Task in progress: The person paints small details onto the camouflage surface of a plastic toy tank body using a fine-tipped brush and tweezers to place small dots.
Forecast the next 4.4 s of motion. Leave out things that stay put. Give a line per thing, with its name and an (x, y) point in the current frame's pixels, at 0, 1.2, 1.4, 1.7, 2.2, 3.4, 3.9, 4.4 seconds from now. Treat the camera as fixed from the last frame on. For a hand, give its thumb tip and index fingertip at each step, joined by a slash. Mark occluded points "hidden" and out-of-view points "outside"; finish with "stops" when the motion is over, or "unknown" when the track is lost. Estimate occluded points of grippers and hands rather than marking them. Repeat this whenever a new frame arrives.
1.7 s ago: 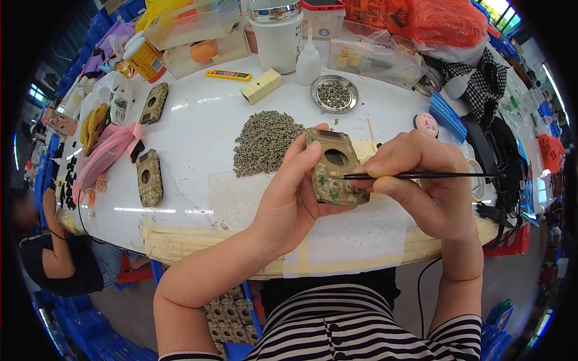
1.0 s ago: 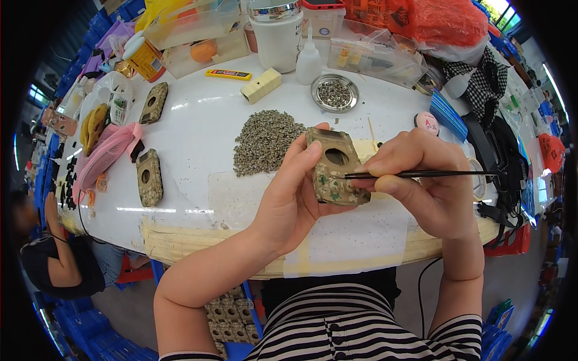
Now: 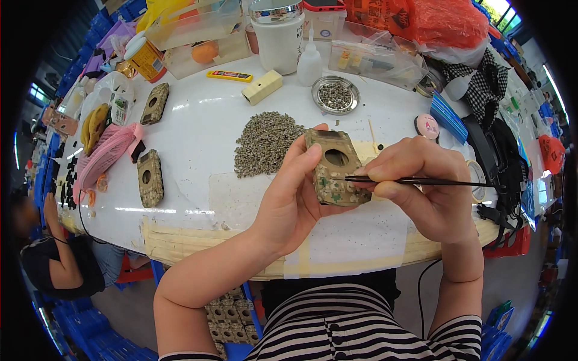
black tweezers: (418, 181) (418, 182) (418, 182) (418, 183) (418, 182) (462, 177) (434, 198) (456, 208)
needle-tipped wooden glue applicator: hidden hidden hidden hidden hidden hidden (403, 171) (421, 176)
right hand: (376, 189)/(376, 177) (374, 189)/(377, 177) (374, 189)/(377, 177) (375, 190)/(379, 178) (373, 192)/(377, 179) (441, 191)/(438, 165) (411, 180)/(418, 165) (422, 182)/(433, 172)

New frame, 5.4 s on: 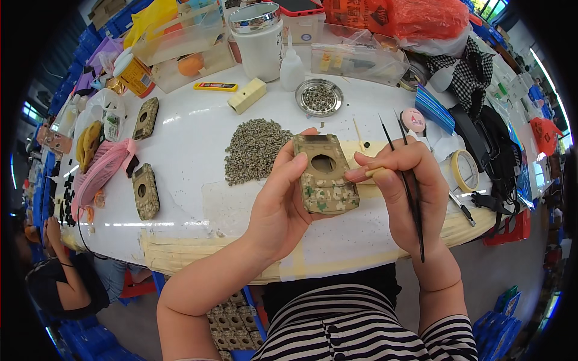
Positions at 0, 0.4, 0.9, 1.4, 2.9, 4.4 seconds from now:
camouflage toy tank body: (325, 173) (325, 174) (326, 173) (316, 164) (308, 166) (332, 184)
black tweezers: (409, 187) (409, 187) (423, 185) (412, 186) (401, 268) (408, 135)
needle-tipped wooden glue applicator: (371, 172) (371, 172) (389, 169) (390, 161) (381, 168) (381, 168)
left hand: (297, 150)/(316, 132) (297, 150)/(316, 132) (296, 150)/(315, 132) (289, 145)/(311, 128) (279, 146)/(308, 127) (334, 186)/(342, 186)
right hand: (369, 172)/(372, 166) (370, 172)/(372, 167) (389, 168)/(390, 160) (389, 169)/(397, 158) (379, 260)/(388, 249) (391, 135)/(384, 150)

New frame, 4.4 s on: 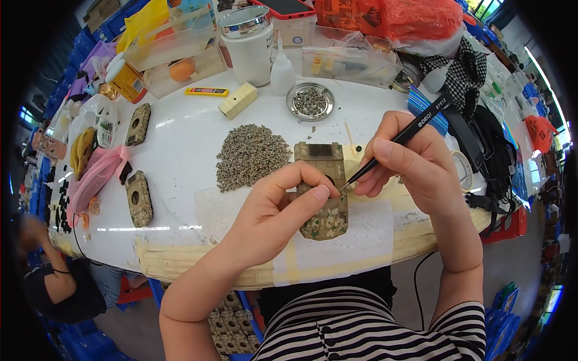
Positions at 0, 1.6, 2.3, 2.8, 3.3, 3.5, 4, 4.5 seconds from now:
camouflage toy tank body: (322, 190) (332, 192) (336, 205) stops
black tweezers: (398, 140) (420, 215) (418, 206) (418, 211) stops
left hand: (324, 193)/(332, 193) (323, 188)/(314, 145) (323, 181)/(336, 155) (323, 181)/(337, 155) unknown
right hand: (380, 141)/(374, 156) (384, 221)/(393, 208) (370, 228)/(379, 211) (368, 231)/(381, 217) stops

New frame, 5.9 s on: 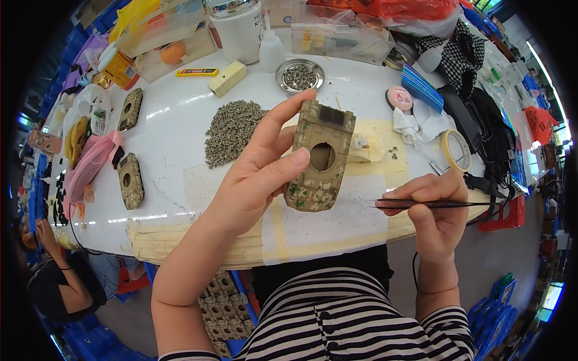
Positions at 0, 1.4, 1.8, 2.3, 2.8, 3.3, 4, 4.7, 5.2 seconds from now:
camouflage toy tank body: (320, 158) (308, 150) (308, 150) (308, 150) (309, 154) (321, 172) (317, 168) stops
black tweezers: (432, 204) (398, 254) (394, 256) (405, 239) (405, 117) (386, 111) (382, 114) stops
left hand: (306, 152)/(307, 97) (286, 137)/(289, 96) unknown
right hand: (408, 208)/(422, 195) (365, 250)/(381, 239) (364, 250)/(379, 238) (376, 239)/(389, 231) (374, 128)/(380, 136) (359, 118)/(362, 129) (356, 120)/(359, 128) unknown

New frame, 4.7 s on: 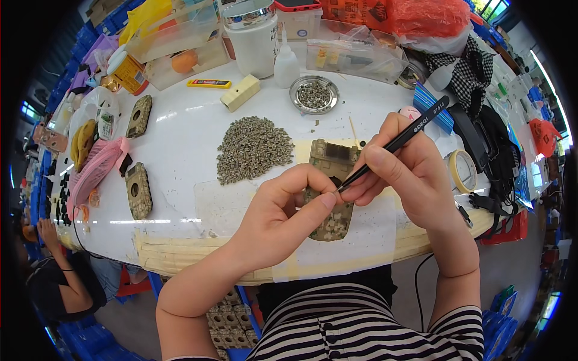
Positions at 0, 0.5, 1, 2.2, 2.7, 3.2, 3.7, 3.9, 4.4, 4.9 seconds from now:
camouflage toy tank body: (331, 190) (330, 189) (318, 176) (315, 171) stops
black tweezers: (398, 143) (397, 142) (411, 183) (394, 212) (396, 212) (394, 212) (394, 211) (394, 211) (395, 210) (397, 207)
left hand: (331, 199)/(332, 200) (330, 198)/(333, 198) (311, 193)/(327, 167) (312, 193)/(324, 150) (313, 192)/(325, 149) (313, 193)/(326, 149) (313, 193)/(325, 148) (313, 193)/(326, 149) (313, 192)/(326, 148) (305, 179)/(325, 143)

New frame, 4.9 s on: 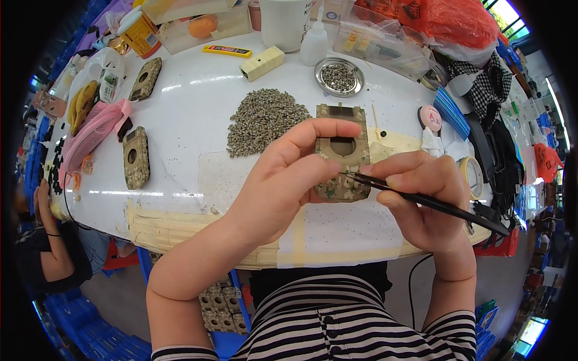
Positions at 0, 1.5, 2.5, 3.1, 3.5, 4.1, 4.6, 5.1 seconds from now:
black tweezers: (428, 201) (441, 172) (427, 184) (452, 186) (441, 181) (438, 181) (440, 178) (440, 227)
needle-tipped wooden glue applicator: hidden hidden (403, 158) (415, 173) (405, 167) (402, 167) (412, 154) (402, 151)
left hand: (334, 159)/(355, 126) (320, 119)/(327, 104) (308, 121)/(314, 100) (320, 128)/(322, 104) unknown
right hand: (369, 200)/(396, 183) (395, 171)/(413, 153) (404, 171)/(413, 157) (415, 176)/(423, 162) (405, 168)/(407, 161) (406, 168)/(405, 162) (418, 155)/(424, 151) (416, 222)/(443, 187)

